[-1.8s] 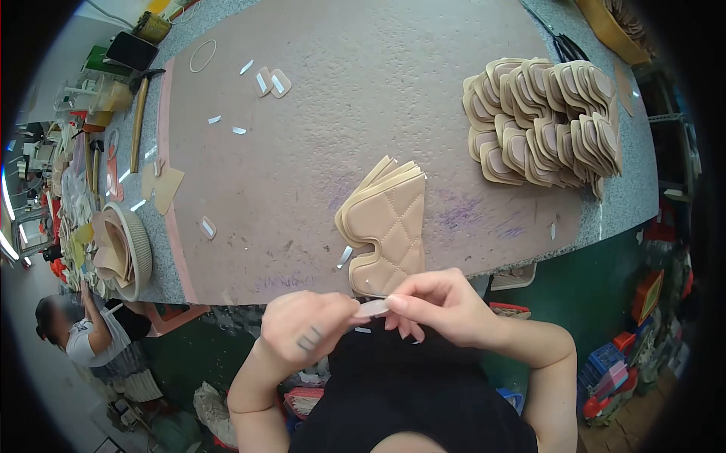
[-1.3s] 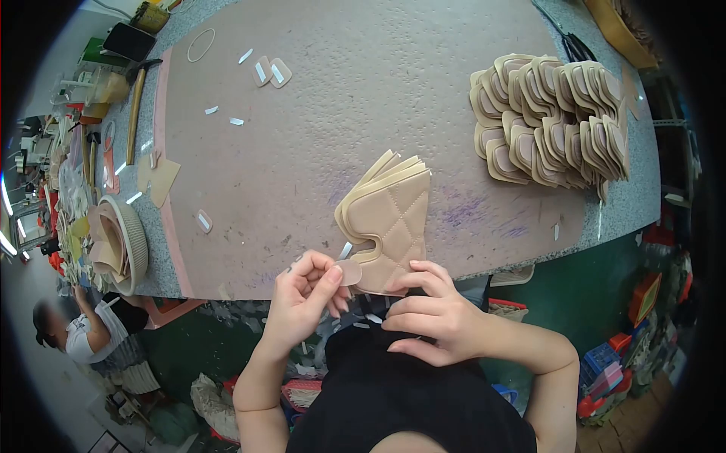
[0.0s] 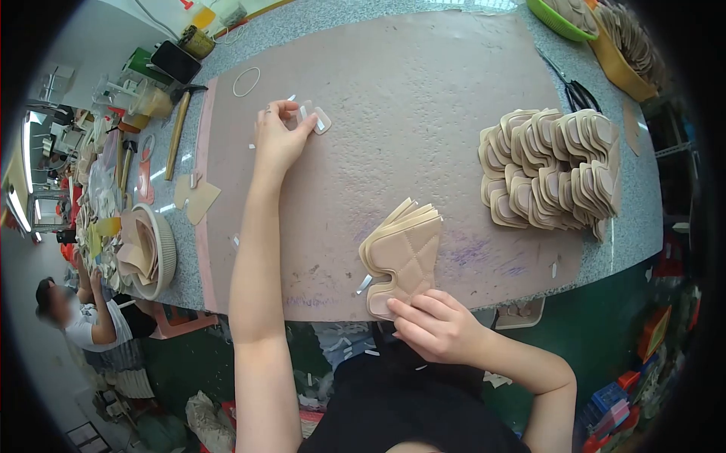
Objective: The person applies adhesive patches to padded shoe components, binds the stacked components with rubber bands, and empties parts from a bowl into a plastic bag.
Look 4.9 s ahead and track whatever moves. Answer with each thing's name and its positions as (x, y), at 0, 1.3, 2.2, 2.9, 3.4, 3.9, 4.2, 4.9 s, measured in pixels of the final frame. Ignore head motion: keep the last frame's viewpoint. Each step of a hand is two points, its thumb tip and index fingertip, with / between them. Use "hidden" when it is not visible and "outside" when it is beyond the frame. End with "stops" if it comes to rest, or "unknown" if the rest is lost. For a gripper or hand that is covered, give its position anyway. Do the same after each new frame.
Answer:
quilted beige shoe component: (408, 263) (408, 263) (408, 263) (429, 270) (608, 182) (604, 178) stops
small pink adhesive patch: (382, 304) (382, 304) (382, 304) (401, 302) hidden hidden hidden hidden
oblong pink adhesive patch: (304, 114) (409, 277) (387, 247) (413, 269) hidden hidden hidden hidden
small pink adhesive patch: (236, 241) (236, 241) (236, 241) (236, 241) (237, 244) (394, 289) (396, 290) (374, 313)
left hand: (299, 113)/(289, 105) (325, 279)/(332, 261) (344, 263)/(333, 268) (385, 278)/(373, 233) (235, 245)/(227, 240) (387, 290)/(386, 278) (382, 304)/(388, 291) (376, 313)/(371, 307)
right hand: (402, 329)/(403, 319) (424, 275)/(422, 284) (419, 287)/(397, 253) (441, 286)/(467, 272) (632, 179)/(638, 162) (398, 300)/(397, 292) (405, 301)/(402, 292) (412, 342)/(410, 327)

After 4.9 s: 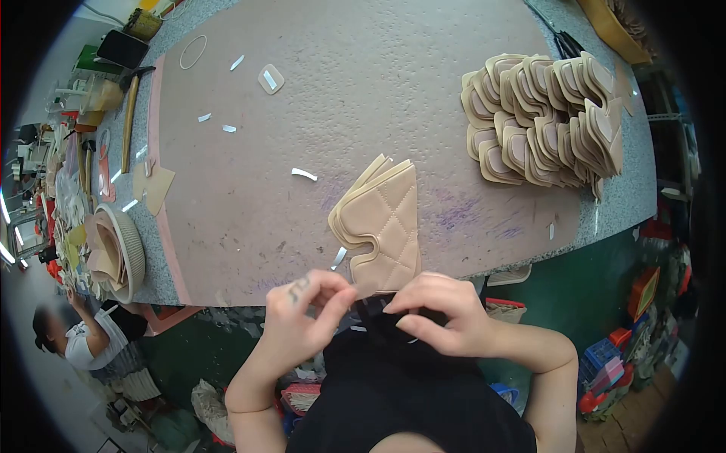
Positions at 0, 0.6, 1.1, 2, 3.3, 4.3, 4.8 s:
quilted beige shoe component: (386, 230) (386, 230) (386, 230) (386, 230) (386, 230) (606, 96) (615, 84)
small pink adhesive patch: (353, 293) (367, 277) (366, 275) (366, 275) (366, 275) hidden hidden
oblong pink adhesive patch: (270, 79) (270, 79) (270, 79) (374, 249) (360, 217) hidden hidden
left hand: (355, 294)/(348, 287) (348, 280)/(337, 276) (266, 104)/(254, 95) (363, 266)/(368, 253) (334, 236)/(316, 216) (165, 166)/(158, 161) (178, 148)/(173, 145)
right hand: (399, 325)/(395, 307) (391, 309)/(386, 285) (375, 313)/(371, 279) (384, 263)/(381, 251) (397, 258)/(385, 234) (629, 104)/(631, 91) (387, 182)/(374, 138)

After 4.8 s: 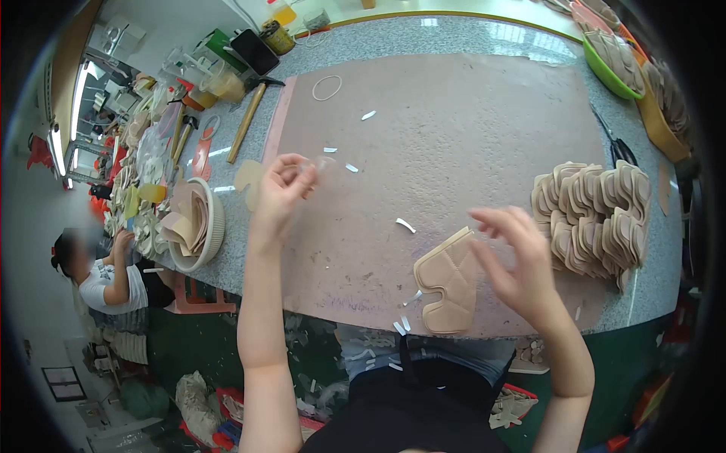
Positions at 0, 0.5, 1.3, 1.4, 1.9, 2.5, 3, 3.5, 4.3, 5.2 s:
oblong pink adhesive patch: (304, 172) (423, 212) (437, 189) (444, 181) (450, 189) stops
oblong pink adhesive patch: hidden (420, 211) (398, 192) (398, 208) (443, 251) (454, 277) (434, 271) stops
small pink adhesive patch: (324, 165) (344, 169) (381, 178) (381, 178) (381, 178) (381, 178) (381, 178) (381, 178) (431, 235) (465, 179)
small pink adhesive patch: hidden hidden hidden hidden hidden hidden hidden hidden (432, 236) (377, 237)
left hand: (313, 166)/(306, 162) (423, 209)/(417, 178) (407, 198)/(401, 197) (395, 204)/(394, 201) (431, 257)/(439, 244) (402, 286)/(403, 274) (425, 268)/(420, 274) (408, 265)/(397, 275) (425, 242)/(422, 238) (372, 231)/(364, 217)
right hand: (475, 245)/(476, 213) (432, 202)/(428, 155) (448, 188)/(444, 190) (454, 174)/(460, 173) (451, 261)/(446, 259) (466, 285)/(462, 289) (463, 305)/(459, 284) (460, 306)/(449, 277) (452, 237)/(443, 220) (458, 176)/(467, 163)

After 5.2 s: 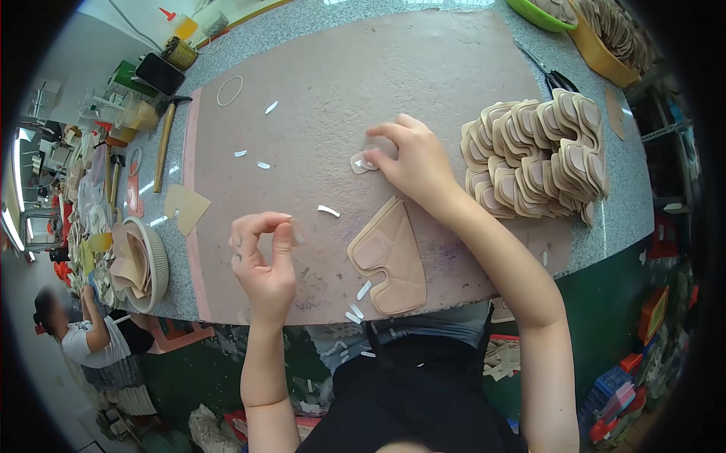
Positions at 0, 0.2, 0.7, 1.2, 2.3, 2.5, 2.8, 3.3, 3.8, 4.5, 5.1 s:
quilted beige shoe component: (391, 256) (391, 256) (391, 256) (391, 256) (391, 256) (391, 256) (400, 267) (543, 243) (582, 145) stops
oblong pink adhesive patch: (369, 251) (369, 251) (369, 251) (369, 251) (369, 251) (369, 251) (369, 253) (506, 224) hidden hidden hidden
small pink adhesive patch: (295, 233) (353, 268) (395, 279) (411, 317) (385, 299) (385, 302) (391, 300) (494, 295) hidden hidden hidden
tan cardboard template: (186, 207) (186, 207) (186, 207) (186, 207) (186, 207) (186, 207) (186, 207) (186, 207) (184, 202) (302, 258) (274, 214)
left hand: (288, 228)/(276, 216) (348, 255)/(348, 225) (385, 288)/(392, 276) (379, 332)/(387, 318) (298, 324)/(311, 322) (325, 277)/(333, 256) (358, 309)/(356, 265) (372, 156)/(356, 149) (196, 207)/(192, 208) (279, 237)/(275, 230) (285, 226)/(258, 190)
right hand: (369, 145)/(377, 129) (370, 264)/(369, 255) (404, 288)/(398, 279) (421, 318)/(422, 326) (397, 324)/(388, 298) (397, 324)/(388, 302) (391, 249)/(390, 205) (554, 222)/(574, 160) (618, 136)/(634, 111) (302, 234)/(296, 203) (290, 236)/(274, 174)

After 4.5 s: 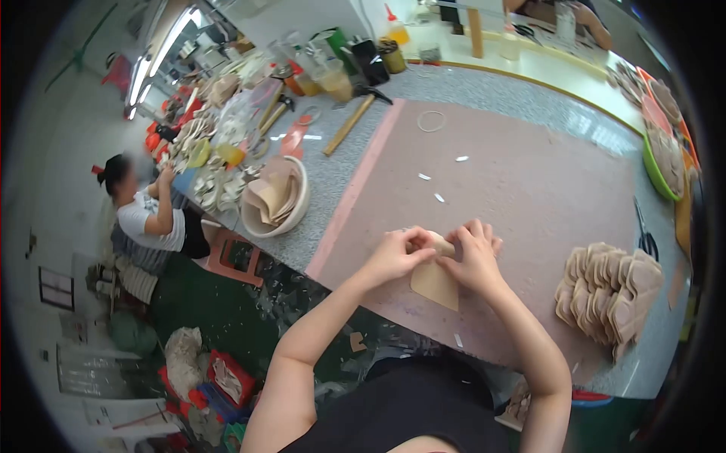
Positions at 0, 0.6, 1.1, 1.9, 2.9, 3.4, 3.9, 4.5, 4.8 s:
tan cardboard template: (436, 277) (456, 241) (518, 298) (626, 352) (499, 411) (423, 336) (398, 249) (310, 216) (318, 224)
brown cardboard template: (676, 285) (676, 285) (676, 285) (676, 283) (566, 384) (427, 341) (406, 255) (319, 222) (329, 231)
left hand: (432, 254)/(430, 248) (455, 252)/(455, 220) (513, 303)/(531, 247) (628, 355)/(640, 339) (493, 428)/(499, 410) (423, 334)/(414, 312) (399, 235)/(389, 191) (310, 189)/(322, 180) (245, 236)/(243, 239)
right hand: (444, 262)/(452, 238) (461, 260)/(474, 218) (524, 309)/(544, 269) (669, 298)/(677, 305) (588, 379)/(582, 361) (468, 306)/(433, 306) (410, 224)/(406, 228) (335, 194)/(339, 204) (333, 192)/(336, 206)

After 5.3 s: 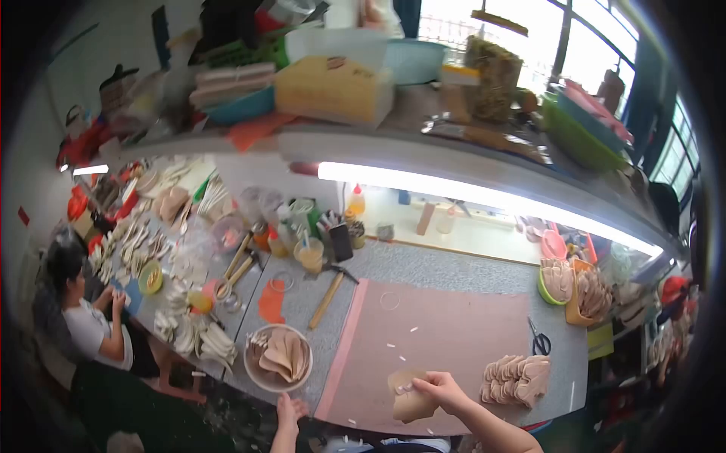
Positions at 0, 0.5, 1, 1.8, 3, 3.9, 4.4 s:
tan cardboard template: (411, 395) (458, 387) (515, 332) (504, 77) hidden hidden hidden
brown cardboard template: (411, 398) (458, 390) (514, 336) (505, 86) hidden hidden hidden
left hand: (282, 391)/(290, 395) (334, 421)/(327, 418) (542, 291)/(517, 236) (509, 31)/(481, 20) outside (508, 414)/(512, 393) (524, 370)/(498, 371)
right hand: (414, 381)/(411, 386) (466, 371)/(458, 373) (530, 317)/(519, 308) (541, 277)/(534, 247) (470, 421)/(462, 418) (546, 410)/(544, 407) (556, 377)/(548, 371)

